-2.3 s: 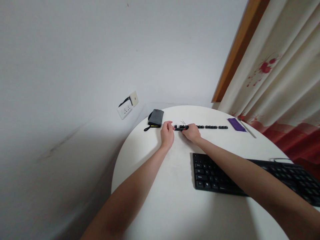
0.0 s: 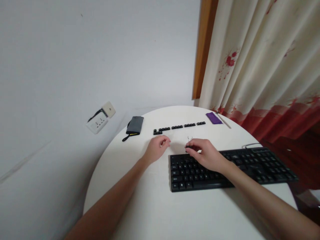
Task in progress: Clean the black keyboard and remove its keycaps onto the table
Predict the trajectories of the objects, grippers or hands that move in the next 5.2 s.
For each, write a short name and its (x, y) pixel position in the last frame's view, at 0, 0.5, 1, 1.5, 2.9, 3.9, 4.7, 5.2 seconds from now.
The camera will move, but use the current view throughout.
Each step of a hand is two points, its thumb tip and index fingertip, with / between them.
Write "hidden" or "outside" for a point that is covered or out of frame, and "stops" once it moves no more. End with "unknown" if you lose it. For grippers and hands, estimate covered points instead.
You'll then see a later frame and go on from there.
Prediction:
wire keycap puller: (189, 147) (186, 152) (184, 147) (190, 142) (192, 140) (191, 146) (191, 146) (179, 133)
black keycap: hidden hidden hidden (183, 152) hidden (181, 148) (181, 148) (172, 136)
left hand: (168, 141)/(170, 144) (182, 159)/(185, 161) (186, 163)/(184, 162) (183, 155)/(185, 149) (184, 155)/(187, 154) (183, 151)/(181, 149) (182, 151)/(182, 148) (146, 132)/(153, 133)
right hand: (188, 149)/(187, 152) (186, 156)/(188, 161) (184, 149)/(188, 155) (188, 143)/(188, 147) (188, 143)/(189, 147) (184, 150)/(183, 149) (184, 150)/(184, 151) (174, 138)/(174, 137)

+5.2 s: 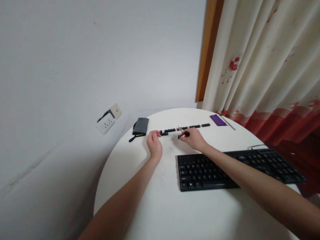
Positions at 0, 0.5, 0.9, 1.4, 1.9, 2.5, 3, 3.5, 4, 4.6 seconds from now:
wire keycap puller: (186, 134) (177, 133) (177, 134) (174, 131) (173, 131) (175, 130) (206, 132) (201, 147) (200, 148) (200, 143)
black keycap: (179, 137) (172, 136) (172, 136) (170, 134) stops
left hand: (154, 133)/(160, 134) (153, 133)/(158, 134) (153, 132)/(159, 135) (153, 132)/(159, 135) (154, 132)/(159, 135) (153, 132)/(159, 135) (158, 133)/(162, 136) (189, 155)/(192, 156) (190, 156)/(194, 158) (195, 162)/(193, 154)
right hand: (181, 138)/(181, 137) (174, 137)/(174, 137) (175, 138)/(176, 138) (173, 135)/(175, 135) (172, 136)/(174, 135) (172, 134)/(174, 134) (202, 132)/(198, 134) (197, 149)/(197, 152) (196, 153)/(200, 158) (196, 145)/(197, 151)

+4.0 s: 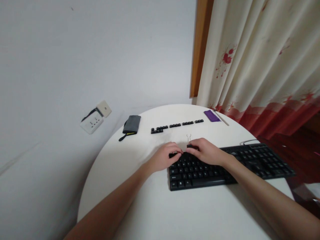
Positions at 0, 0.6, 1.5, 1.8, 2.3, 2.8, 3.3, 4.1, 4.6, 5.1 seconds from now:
wire keycap puller: (190, 146) (191, 140) (189, 142) (189, 142) (189, 142) (191, 140) (191, 140) (187, 146) (191, 140) (177, 133)
black keycap: hidden hidden (181, 150) (180, 148) (181, 150) (182, 152) (178, 145) (179, 147) (184, 141) (170, 137)
left hand: (180, 154)/(184, 156) (185, 160)/(184, 152) (180, 152)/(181, 147) (181, 152)/(182, 148) (182, 152)/(183, 149) (181, 152)/(183, 151) (179, 147)/(179, 145) (182, 151)/(179, 146) (169, 139)/(173, 144) (152, 133)/(158, 135)
right hand: (186, 151)/(191, 156) (186, 143)/(187, 149) (184, 144)/(182, 147) (184, 144)/(181, 147) (184, 144)/(180, 147) (186, 141)/(183, 143) (187, 141)/(183, 143) (182, 151)/(181, 149) (186, 143)/(186, 143) (173, 138)/(174, 138)

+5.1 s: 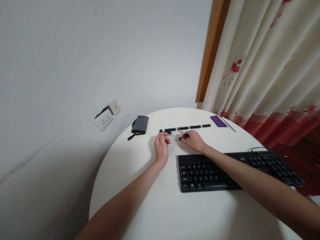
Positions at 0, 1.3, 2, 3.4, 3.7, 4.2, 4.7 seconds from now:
black keyboard: (238, 171) (238, 171) (238, 171) (238, 171) (238, 171) (240, 172) (231, 175)
wire keycap puller: (186, 135) (178, 132) (177, 131) (209, 128) (213, 138) (213, 142) (207, 148)
black keycap: (180, 139) (174, 134) stops
left hand: (163, 133)/(169, 136) (157, 132)/(163, 132) (158, 132)/(163, 132) (179, 140)/(181, 145) (189, 150)/(192, 151) (203, 193)/(201, 151) (198, 179)/(199, 158)
right hand: (183, 140)/(183, 140) (176, 135)/(178, 136) (175, 134)/(177, 134) (206, 128)/(202, 130) (209, 141)/(207, 141) (210, 143)/(208, 145) (203, 150)/(201, 153)

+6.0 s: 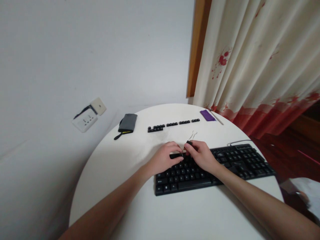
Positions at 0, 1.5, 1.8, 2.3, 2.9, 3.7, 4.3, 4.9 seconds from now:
wire keycap puller: (189, 143) (196, 138) (192, 146) (188, 148) (180, 132) (171, 130) (168, 127) (168, 127)
black keycap: hidden (179, 145) (180, 147) (181, 150) (175, 135) (167, 132) (165, 129) (165, 129)
left hand: (182, 158)/(184, 156) (178, 148)/(179, 145) (180, 150)/(179, 147) (181, 151)/(181, 148) (149, 129)/(157, 137) stops
right hand: (185, 145)/(187, 154) (192, 138)/(188, 141) (185, 148)/(184, 148) (183, 153)/(183, 151) (178, 136)/(179, 134) (170, 134)/(171, 134) (167, 131)/(169, 131) (167, 131)/(168, 131)

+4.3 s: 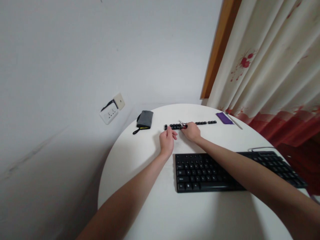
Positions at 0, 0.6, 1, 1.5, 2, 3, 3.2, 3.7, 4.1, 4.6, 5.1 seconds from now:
wire keycap puller: (185, 126) (185, 126) (184, 126) (209, 120) (217, 135) (210, 146) (208, 143) (213, 139) stops
left hand: (170, 126)/(177, 135) (170, 126)/(176, 135) (170, 126)/(176, 135) (181, 130)/(184, 140) (199, 152)/(200, 154) (198, 151)/(199, 156) (198, 151)/(199, 156) (206, 155)/(202, 149) (205, 153)/(204, 149) (201, 152)/(202, 147) (202, 152)/(206, 151)
right hand: (183, 129)/(185, 130) (183, 129)/(184, 130) (183, 129)/(184, 130) (205, 121)/(201, 122) (213, 137)/(210, 138) (207, 150)/(212, 156) (205, 145)/(209, 152) (209, 140)/(209, 147) stops

